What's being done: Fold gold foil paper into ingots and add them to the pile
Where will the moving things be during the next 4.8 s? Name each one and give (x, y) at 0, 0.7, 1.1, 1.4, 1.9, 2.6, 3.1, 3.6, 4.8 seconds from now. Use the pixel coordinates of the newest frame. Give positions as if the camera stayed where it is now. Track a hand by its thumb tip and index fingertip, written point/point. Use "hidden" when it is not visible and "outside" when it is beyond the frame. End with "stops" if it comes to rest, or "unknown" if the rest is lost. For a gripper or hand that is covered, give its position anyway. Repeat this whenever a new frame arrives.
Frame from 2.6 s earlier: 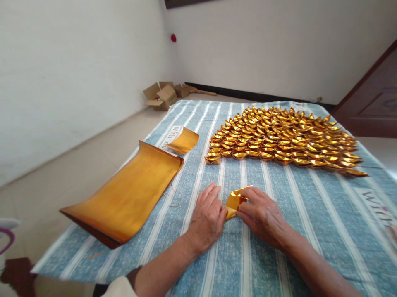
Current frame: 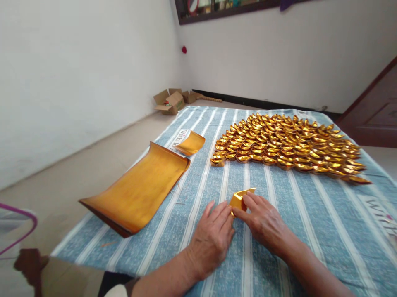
left hand: (234, 228)/(238, 216) (239, 238)/(236, 216) (236, 236)/(236, 215) (236, 236)/(236, 215) (239, 241)/(236, 217) (237, 241)/(237, 216) (229, 242)/(235, 220) (216, 239)/(221, 228) (229, 209)/(230, 209)
right hand: (241, 216)/(233, 210) (243, 215)/(233, 210) (238, 212)/(237, 214) (238, 211)/(236, 210) (240, 209)/(238, 207) (242, 209)/(239, 195) (238, 209)/(238, 196) (236, 210)/(238, 198) (247, 192)/(241, 186)

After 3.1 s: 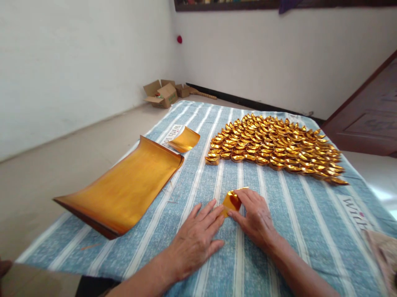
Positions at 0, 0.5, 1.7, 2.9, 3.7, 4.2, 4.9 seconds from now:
left hand: (221, 240)/(228, 218) (209, 238)/(214, 227) (222, 208)/(223, 208) (224, 208)/(223, 212) (224, 201)/(222, 209) stops
right hand: (231, 207)/(232, 195) (229, 208)/(231, 197) (241, 192)/(235, 186) (239, 207)/(243, 213) (239, 201)/(237, 202) (239, 201)/(236, 200) (239, 201)/(237, 205)

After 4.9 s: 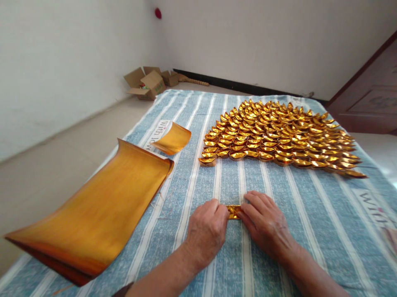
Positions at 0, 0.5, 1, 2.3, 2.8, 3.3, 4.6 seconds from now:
left hand: (225, 212)/(223, 221) (225, 212)/(222, 219) (222, 214)/(220, 219) (225, 216)/(229, 217) (228, 215)/(228, 221) (225, 218)/(228, 221) (218, 219)/(225, 224)
right hand: (242, 210)/(241, 214) (240, 211)/(242, 213) (239, 211)/(242, 211) (238, 212)/(241, 211) (235, 214)/(241, 211) (238, 214)/(242, 211) (243, 215)/(242, 210)

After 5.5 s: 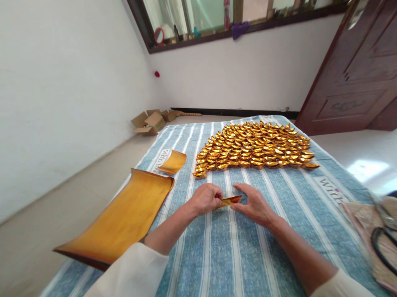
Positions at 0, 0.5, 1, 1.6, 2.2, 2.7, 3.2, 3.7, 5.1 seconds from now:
folded gold foil paper: (227, 201) (220, 205) (219, 212) (219, 208) (218, 204) stops
left hand: (218, 202)/(220, 205) (216, 204)/(220, 207) (217, 213)/(220, 215) (220, 216)/(219, 214) (218, 215)/(219, 213) (215, 216)/(220, 204) (218, 211)/(220, 205) (218, 212)/(219, 205) (218, 209)/(220, 209)
right hand: (233, 204)/(232, 189) (228, 212)/(231, 220) (225, 221)/(223, 225) (225, 219)/(219, 221) (223, 213)/(223, 219) (222, 212)/(224, 217) (221, 212)/(224, 215) stops

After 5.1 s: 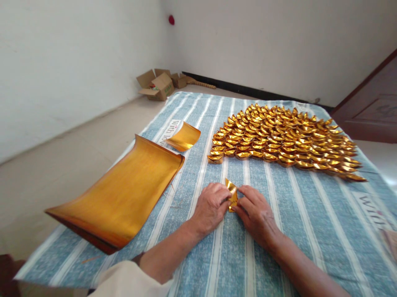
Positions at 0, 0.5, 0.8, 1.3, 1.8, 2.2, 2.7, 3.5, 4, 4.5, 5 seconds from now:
left hand: (231, 201)/(234, 201) (229, 201)/(232, 203) (229, 202)/(232, 203) (228, 202)/(231, 204) (226, 203)/(230, 204) (225, 200)/(227, 203) (221, 188)/(223, 190) (228, 192)/(227, 197) (229, 190)/(230, 193) (233, 192)/(233, 194) (235, 192)/(235, 194)
right hand: (236, 204)/(236, 207) (233, 206)/(236, 208) (233, 206)/(237, 209) (237, 207)/(237, 209) (231, 208)/(235, 210) (231, 206)/(233, 206) (232, 207)/(234, 211) (231, 214)/(225, 214) (234, 205)/(231, 209) (236, 199)/(237, 206) (235, 201)/(233, 206)

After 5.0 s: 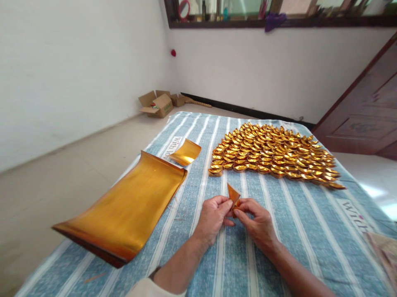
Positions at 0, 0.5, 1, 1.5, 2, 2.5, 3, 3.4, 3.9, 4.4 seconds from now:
folded gold foil paper: (234, 200) (235, 199) (233, 198) (233, 198) (235, 199) (237, 201) (238, 203) (238, 205) (242, 210) (234, 211)
left hand: (236, 201)/(236, 204) (235, 201)/(235, 205) (233, 200)/(232, 205) (232, 199)/(233, 203) (235, 200)/(235, 205) (237, 202)/(237, 209) (239, 213)/(239, 211) (238, 213)/(242, 212) (237, 207)/(241, 209) (233, 210)/(234, 211)
right hand: (236, 210)/(235, 215) (234, 211)/(235, 216) (232, 210)/(237, 200) (233, 209)/(235, 208) (232, 209)/(238, 212) (236, 204)/(239, 210) (237, 207)/(239, 212) (238, 208)/(239, 214) (243, 207)/(238, 208) (238, 216)/(236, 221)

